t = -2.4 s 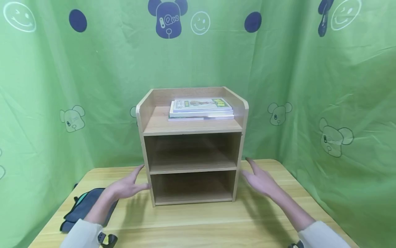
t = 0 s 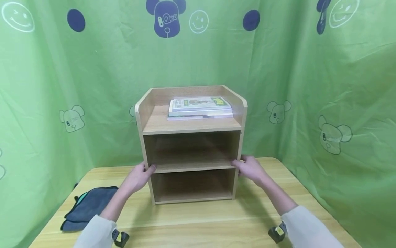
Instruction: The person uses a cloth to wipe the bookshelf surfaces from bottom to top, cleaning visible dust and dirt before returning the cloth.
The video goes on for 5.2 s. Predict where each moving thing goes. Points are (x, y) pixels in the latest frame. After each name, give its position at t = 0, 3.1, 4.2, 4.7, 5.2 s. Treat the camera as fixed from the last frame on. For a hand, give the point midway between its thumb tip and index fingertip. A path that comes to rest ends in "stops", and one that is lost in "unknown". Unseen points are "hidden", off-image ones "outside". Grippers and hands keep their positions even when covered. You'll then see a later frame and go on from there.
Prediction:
dark blue-gray cloth with green lining: (90, 207) (109, 199) (166, 203) (187, 193) (175, 203)
left hand: (165, 163) (125, 192) (183, 193) (203, 190) (194, 203)

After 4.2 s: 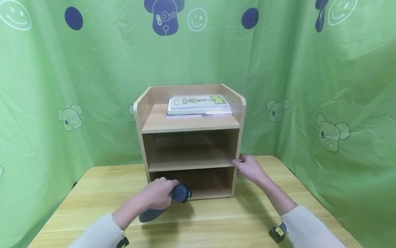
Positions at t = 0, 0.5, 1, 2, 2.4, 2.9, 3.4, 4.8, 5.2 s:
dark blue-gray cloth with green lining: (165, 201) (186, 191) (174, 201) (170, 200) (171, 199) (173, 198) (198, 197) (218, 200) (214, 199)
left hand: (183, 191) (202, 188) (193, 201) (183, 200) (183, 198) (188, 197) (212, 199) (234, 203) (231, 203)

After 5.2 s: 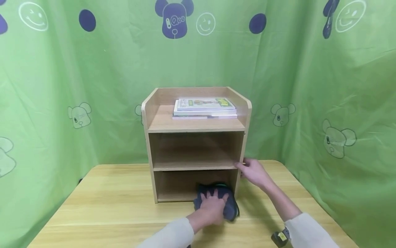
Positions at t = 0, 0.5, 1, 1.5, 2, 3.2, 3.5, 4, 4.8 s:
dark blue-gray cloth with green lining: (217, 201) (192, 201) (176, 200) (194, 198) (221, 197) (243, 190) (243, 189) (238, 198) (231, 205)
left hand: (234, 205) (208, 204) (190, 200) (210, 201) (235, 198) (248, 181) (246, 183) (241, 188) (241, 198)

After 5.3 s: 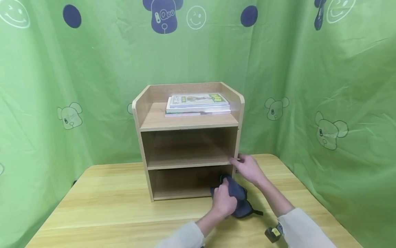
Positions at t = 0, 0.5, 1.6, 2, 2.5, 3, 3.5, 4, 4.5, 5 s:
dark blue-gray cloth with green lining: (235, 197) (240, 187) (216, 198) (203, 199) (183, 200) (194, 199) stops
left hand: (238, 186) (242, 177) (229, 194) (216, 196) (197, 196) (208, 198) (205, 186) (163, 147) (157, 151) (161, 157)

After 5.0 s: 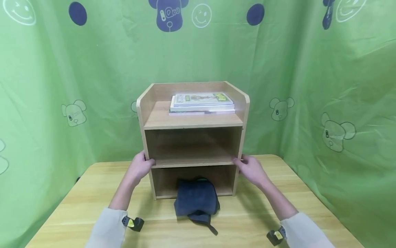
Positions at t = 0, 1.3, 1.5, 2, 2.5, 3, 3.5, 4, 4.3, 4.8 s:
dark blue-gray cloth with green lining: (197, 200) (196, 200) (195, 200) (193, 198) (182, 198) (171, 198) (160, 202) (153, 192) (151, 188) (152, 187)
right hand: (244, 158) (208, 193) (201, 198) (196, 196) (185, 199) (173, 200) (172, 190) (168, 180) stops

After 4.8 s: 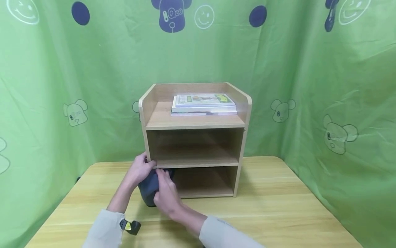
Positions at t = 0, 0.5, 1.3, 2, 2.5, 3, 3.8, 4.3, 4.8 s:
dark blue-gray cloth with green lining: (153, 187) (165, 197) (169, 198) (165, 201) (158, 200) (159, 190) (163, 198) (165, 203) (165, 201)
right hand: (168, 180) (172, 192) (176, 197) (171, 201) (170, 192) (168, 184) (170, 190) (170, 205) (170, 202)

